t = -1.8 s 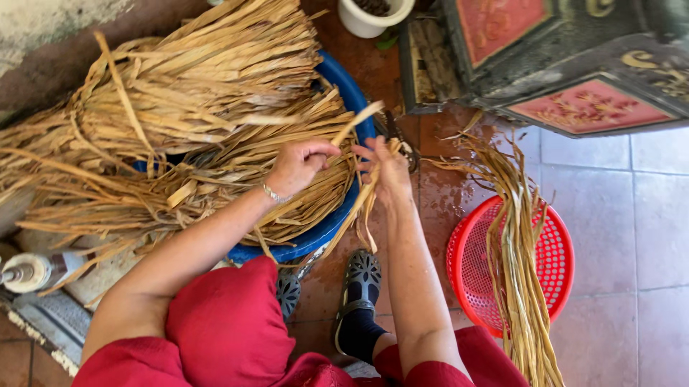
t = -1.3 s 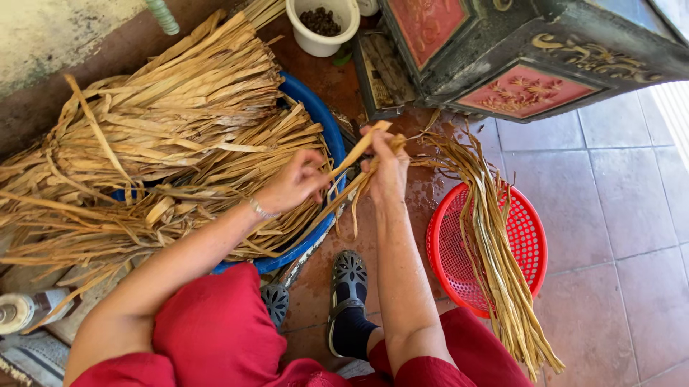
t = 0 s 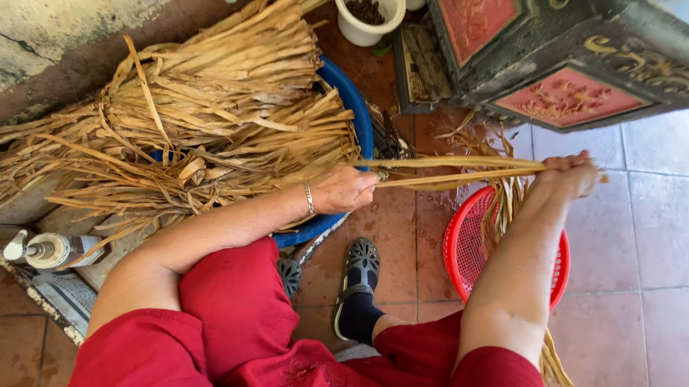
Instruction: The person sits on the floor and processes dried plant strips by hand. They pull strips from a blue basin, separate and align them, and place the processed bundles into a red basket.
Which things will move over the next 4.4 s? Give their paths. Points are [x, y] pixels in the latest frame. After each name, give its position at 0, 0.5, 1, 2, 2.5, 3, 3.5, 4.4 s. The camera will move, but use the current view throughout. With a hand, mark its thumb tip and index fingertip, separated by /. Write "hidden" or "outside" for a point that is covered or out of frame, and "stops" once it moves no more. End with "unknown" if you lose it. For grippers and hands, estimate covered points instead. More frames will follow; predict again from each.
bundle of dried plant strips: [474, 169] [508, 161] [512, 149] [423, 162] [405, 163] [395, 163] [411, 148] [419, 151]
dried plant strip: hidden hidden hidden [400, 131] [357, 182] hidden hidden hidden
left hand: [372, 192]/[368, 188] [335, 178]/[328, 177] [299, 212]/[310, 202] [390, 141]/[389, 130] [411, 128]/[404, 130] [414, 137]/[409, 154] [412, 149]/[404, 166] [369, 142]/[365, 151]
right hand: [590, 163]/[584, 153] [631, 152]/[616, 145] [591, 122]/[577, 120] [432, 103]/[428, 102] [419, 111]/[406, 103] [446, 108]/[434, 109] [453, 108]/[443, 110] [421, 132]/[410, 111]

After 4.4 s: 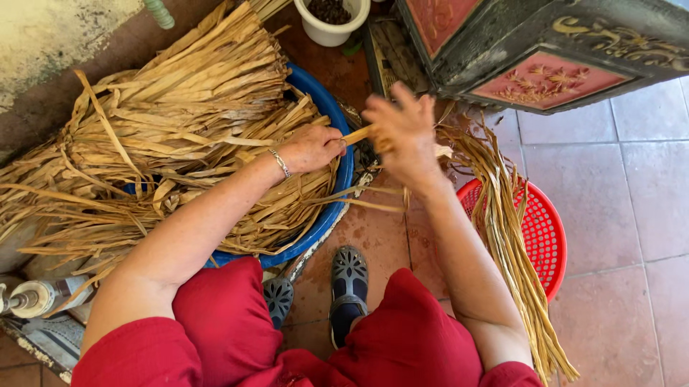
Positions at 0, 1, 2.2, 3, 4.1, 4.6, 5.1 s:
bundle of dried plant strips: [393, 151] [382, 144] [374, 152] [426, 142] [430, 139] [495, 156] [475, 154]
dried plant strip: [353, 137] [343, 132] [351, 143] [324, 89] hidden hidden hidden
left hand: [343, 143]/[341, 153] [317, 137]/[317, 144] [350, 153]/[353, 133] [309, 101]/[309, 102] [327, 160]/[319, 171] [260, 210]/[263, 205] [291, 206]/[295, 200]
right hand: [393, 129]/[377, 109] [372, 130]/[365, 124] [361, 141]/[357, 129] [416, 90]/[406, 93] [511, 102]/[513, 89] [567, 127]/[569, 118] [529, 102]/[534, 94]

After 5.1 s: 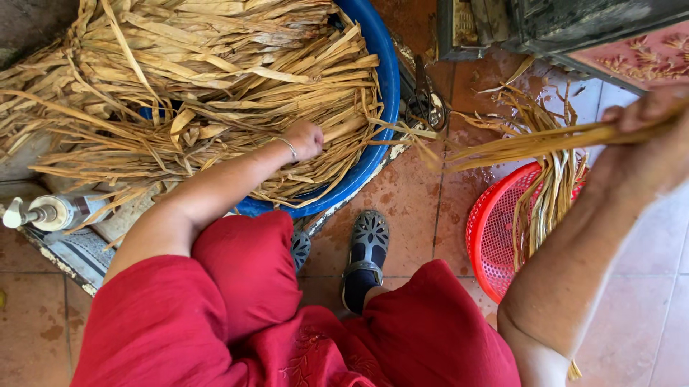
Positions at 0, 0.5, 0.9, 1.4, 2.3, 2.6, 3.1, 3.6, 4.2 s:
bundle of dried plant strips: [560, 140] [436, 127] [474, 120] [469, 105] [446, 115] [442, 118] [446, 130] [449, 115] [436, 106]
dried plant strip: hidden [403, 49] [406, 63] [404, 90] [409, 102] [405, 103] [400, 39] [432, 80] hidden
left hand: [315, 151]/[319, 144] [382, 80]/[384, 76] [385, 75]/[412, 40] [379, 90]/[376, 98] [400, 111]/[410, 84] [403, 107]/[408, 92] [391, 58]/[399, 45] [407, 86]/[409, 101] [417, 112]/[410, 131]
right hand: [669, 87]/[679, 75] [453, 42]/[449, 21] [450, 74]/[454, 45] [438, 77]/[444, 74] [425, 94]/[435, 95] [419, 97]/[427, 94] [429, 81]/[448, 45] [491, 38]/[470, 37] [520, 38]/[498, 43]

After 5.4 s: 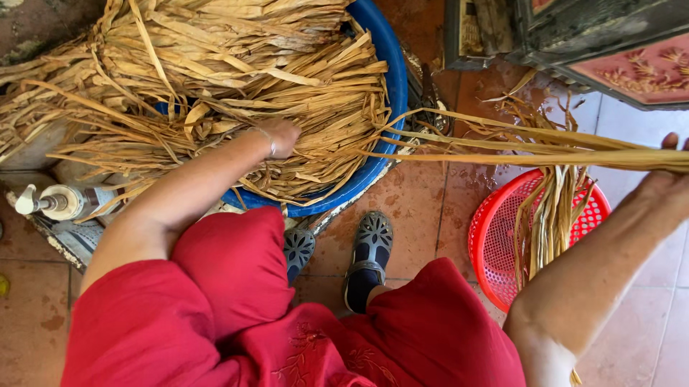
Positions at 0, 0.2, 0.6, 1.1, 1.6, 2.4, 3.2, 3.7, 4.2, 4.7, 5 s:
bundle of dried plant strips: [546, 146] [560, 150] [550, 141] [456, 124] [445, 114] [468, 119] [546, 157] [565, 167] [548, 153] [444, 132] [455, 121]
dried plant strip: hidden hidden [331, 134] [371, 49] [472, 38] hidden hidden hidden hidden hidden hidden
dried plant strip: hidden hidden hidden hidden hidden hidden hidden hidden hidden [400, 62] [426, 90]
left hand: [290, 151]/[297, 145] [305, 158]/[319, 149] [312, 153]/[309, 147] [339, 83]/[338, 82] [460, 56]/[450, 62] [422, 131]/[409, 147] [356, 162]/[346, 162] [304, 178]/[311, 171] [321, 145]/[324, 142] [361, 95]/[380, 77] [401, 104]/[410, 90]

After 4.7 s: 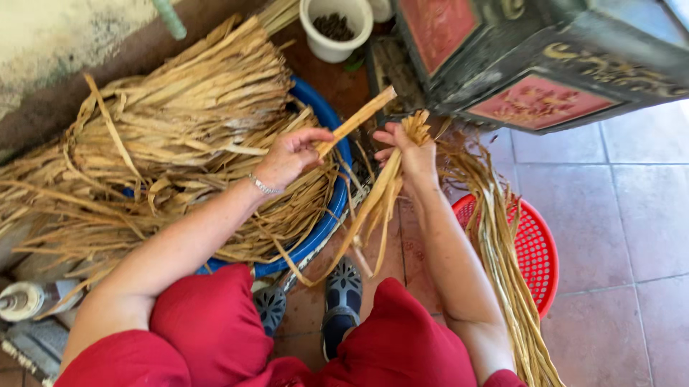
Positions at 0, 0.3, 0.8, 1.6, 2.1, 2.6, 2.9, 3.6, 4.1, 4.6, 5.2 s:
bundle of dried plant strips: [390, 177] [394, 167] [375, 193] [459, 182] [482, 177] [457, 169] [431, 168] [388, 166] [382, 170] [409, 159] [418, 161]
dried plant strip: [344, 129] [366, 147] hidden hidden hidden hidden hidden hidden hidden hidden hidden
dried plant strip: hidden hidden hidden hidden hidden [289, 148] [295, 143] [380, 120] hidden hidden hidden
left hand: [318, 158]/[330, 142] [348, 160]/[354, 148] [388, 154]/[373, 162] [356, 215]/[349, 213] [295, 219]/[287, 223] [261, 171]/[254, 157] [268, 159]/[266, 165] [372, 139]/[375, 131] [392, 132]/[382, 125] [392, 160]/[381, 158] [377, 176]/[380, 165]
right hand: [399, 125]/[391, 126] [402, 117]/[402, 112] [396, 128]/[391, 127] [540, 150]/[533, 150] [583, 152]/[576, 155] [524, 121]/[513, 123] [441, 126]/[455, 121] [396, 114]/[394, 104] [409, 103]/[405, 104] [444, 108]/[439, 112] [459, 118]/[455, 122]

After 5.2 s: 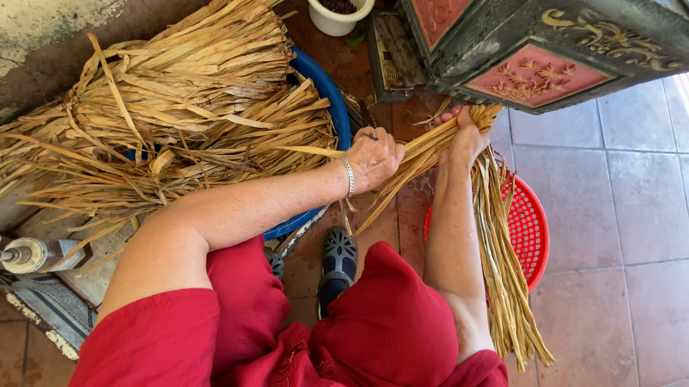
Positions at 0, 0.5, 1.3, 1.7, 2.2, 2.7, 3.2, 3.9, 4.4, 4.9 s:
bundle of dried plant strips: [422, 148] [416, 155] [378, 153] [437, 165] [367, 156] [381, 159] [382, 158] [372, 169] [377, 155] [390, 154]
dried plant strip: hidden hidden hidden [339, 160] [335, 143] [339, 133] [341, 136] [340, 154] [340, 128] [387, 132]
left hand: [381, 162]/[384, 150] [364, 165]/[387, 138] [335, 166]/[337, 151] [305, 168]/[304, 168] [324, 152]/[340, 136] [316, 126]/[320, 116] [324, 129]/[325, 128] [336, 154]/[338, 153] [318, 134]/[321, 136] [350, 158]/[354, 160]
right hand: [463, 107]/[459, 111] [456, 110]/[455, 110] [353, 132]/[355, 131] [433, 112]/[434, 111] [352, 141]/[351, 125] [361, 150]/[359, 142] [358, 144]/[357, 139] [352, 158]/[354, 151] [369, 136]/[374, 129] [431, 107]/[416, 100]

